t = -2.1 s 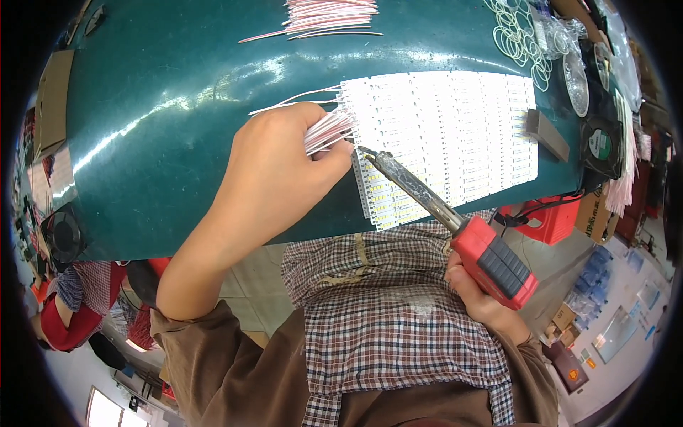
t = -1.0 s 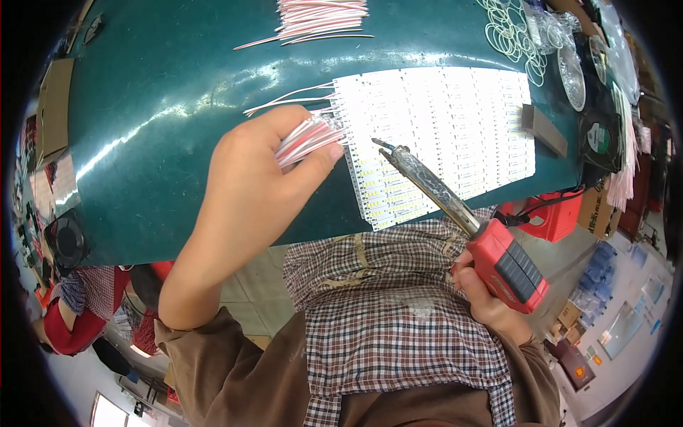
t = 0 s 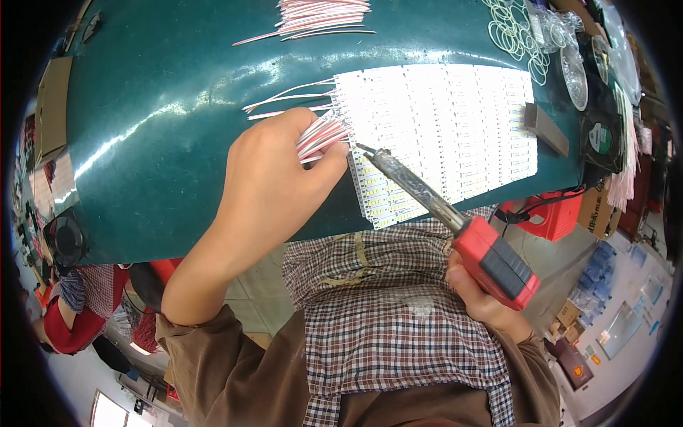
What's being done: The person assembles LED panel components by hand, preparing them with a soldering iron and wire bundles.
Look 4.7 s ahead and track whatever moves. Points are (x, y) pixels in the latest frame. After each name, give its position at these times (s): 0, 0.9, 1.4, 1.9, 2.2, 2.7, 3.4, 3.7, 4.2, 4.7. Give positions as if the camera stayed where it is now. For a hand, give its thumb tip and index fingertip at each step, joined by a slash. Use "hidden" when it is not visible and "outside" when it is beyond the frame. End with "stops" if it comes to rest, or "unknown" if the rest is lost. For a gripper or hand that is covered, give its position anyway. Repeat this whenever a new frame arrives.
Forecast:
red soldering gun: (462, 230) (473, 236) (478, 236) (478, 240) (468, 240) (457, 235) (462, 240) (461, 241) (480, 241) (478, 246)
small bundle of red-and-white wires: (321, 137) (324, 138) (255, 101) (313, 153) (318, 154) (321, 155) (322, 151) (323, 150) (316, 147) (326, 163)
left hand: (337, 145)/(314, 149) (339, 150)/(321, 147) (272, 106)/(270, 99) (334, 160)/(314, 164) (335, 160)/(326, 156) (342, 164)/(330, 157) (336, 166)/(329, 161) (337, 164)/(330, 159) (332, 157)/(322, 154) (345, 175)/(326, 172)
right hand: (440, 273)/(445, 254) (445, 278)/(450, 260) (448, 278)/(454, 260) (448, 282)/(456, 263) (443, 282)/(451, 264) (437, 279)/(444, 262) (442, 283)/(448, 266) (441, 281)/(449, 265) (450, 281)/(456, 266) (451, 286)/(458, 270)

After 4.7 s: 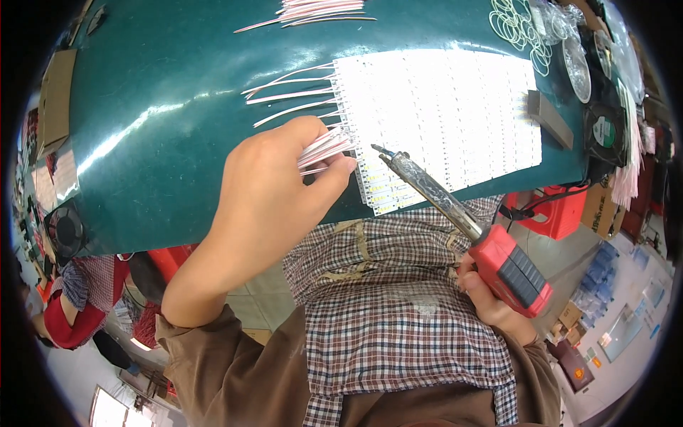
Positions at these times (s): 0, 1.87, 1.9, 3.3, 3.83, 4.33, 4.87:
small bundle of red-and-white wires: (323, 148) (326, 143) (324, 144) (329, 161) (324, 155) (326, 156) (327, 163)
left hand: (342, 160)/(324, 158) (339, 157)/(324, 152) (339, 156)/(324, 152) (348, 165)/(332, 171) (348, 160)/(332, 170) (344, 167)/(330, 167) (347, 167)/(334, 176)

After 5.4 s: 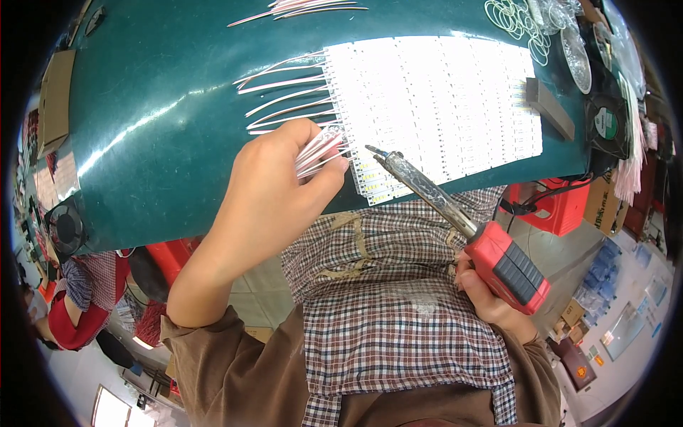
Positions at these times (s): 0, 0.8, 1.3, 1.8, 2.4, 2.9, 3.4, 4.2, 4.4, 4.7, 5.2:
red soldering gun: (476, 235) (460, 232) (466, 238) (461, 238) (480, 236) (481, 242) (465, 241) (465, 247) (461, 246) (478, 250) (481, 246)
small bundle of red-and-white wires: (319, 151) (317, 145) (315, 142) (320, 147) (302, 140) (308, 167) (316, 163) (315, 163) (317, 164) (318, 164) (262, 130)
left hand: (340, 160)/(322, 161) (336, 156)/(315, 163) (336, 157)/(316, 163) (336, 159)/(317, 161) (318, 139)/(307, 147) (331, 173)/(322, 169) (336, 176)/(321, 175) (336, 176)/(323, 177) (336, 175)/(321, 177) (335, 174)/(318, 177) (288, 136)/(288, 134)
right hand: (449, 277)/(457, 261) (443, 276)/(451, 258) (448, 278)/(455, 260) (447, 278)/(455, 260) (451, 279)/(460, 263) (453, 283)/(462, 266) (446, 283)/(455, 265) (449, 283)/(457, 272) (448, 281)/(457, 270) (452, 285)/(461, 273) (453, 288)/(462, 274)

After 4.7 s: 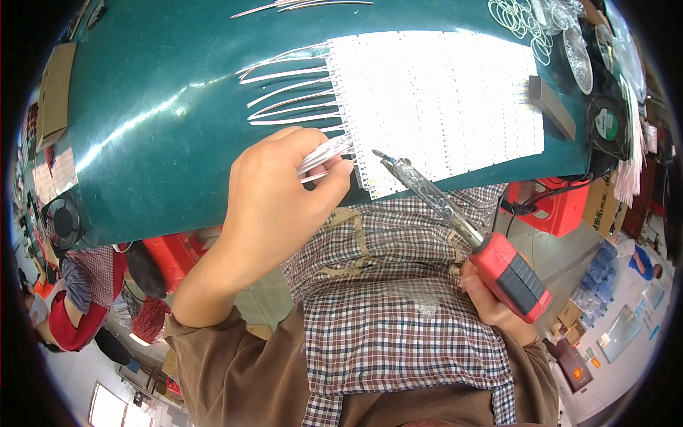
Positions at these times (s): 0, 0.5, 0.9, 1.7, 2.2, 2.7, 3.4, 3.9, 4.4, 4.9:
red soldering gun: (481, 246) (484, 242) (485, 242) (481, 241) (479, 240) (465, 238) (467, 241) (465, 241) (480, 241) (480, 242)
small bundle of red-and-white wires: (323, 155) (269, 117) (309, 140) (316, 144) (318, 145) (327, 153) (329, 152) (332, 154) (324, 151) (312, 159)
left hand: (340, 165)/(323, 168) (295, 124)/(294, 123) (328, 149)/(324, 144) (338, 155)/(333, 158) (337, 163)/(324, 162) (345, 167)/(321, 171) (345, 168)/(328, 167) (347, 169)/(329, 171) (336, 156)/(330, 164) (327, 160)/(320, 165)

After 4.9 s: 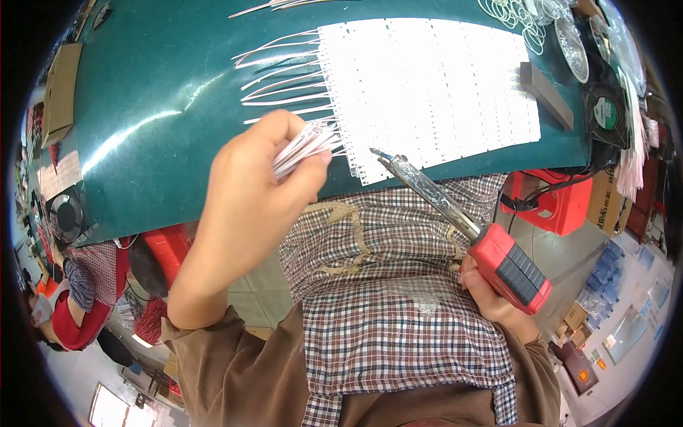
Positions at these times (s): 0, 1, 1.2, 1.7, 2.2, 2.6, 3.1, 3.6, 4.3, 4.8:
red soldering gun: (479, 236) (458, 232) (465, 236) (463, 237) (470, 237) (462, 231) (483, 229) (524, 176) (495, 159) (493, 164)
small bundle of red-and-white wires: (303, 147) (314, 148) (313, 149) (312, 148) (320, 149) (323, 150) (314, 146) (288, 42) (352, 46) (360, 47)
left hand: (317, 148)/(311, 153) (332, 159)/(306, 170) (332, 160)/(309, 168) (336, 162)/(316, 167) (335, 165)/(319, 164) (335, 162)/(319, 163) (328, 156)/(320, 160) (307, 41)/(304, 52) (365, 56)/(339, 64) (372, 54)/(339, 60)
right hand: (454, 280)/(461, 265) (446, 272)/(454, 259) (449, 273)/(456, 258) (449, 276)/(457, 261) (452, 275)/(460, 258) (448, 274)/(455, 258) (458, 271)/(464, 257) (495, 221)/(496, 214) (475, 216)/(478, 187) (474, 221)/(478, 194)

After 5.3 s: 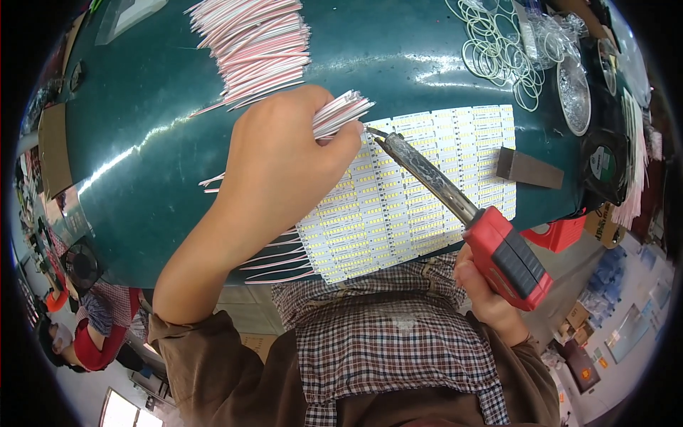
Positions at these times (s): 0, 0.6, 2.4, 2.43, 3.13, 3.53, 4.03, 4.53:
small bundle of red-and-white wires: (340, 114) (338, 111) (337, 123) (336, 123) (337, 121) (337, 121) (279, 65) (321, 114)
left hand: (346, 131)/(320, 126) (346, 126)/(322, 127) (346, 134)/(316, 137) (346, 135)/(316, 137) (347, 135)/(320, 138) (345, 137)/(317, 137) (295, 83)/(298, 100) (340, 128)/(321, 132)

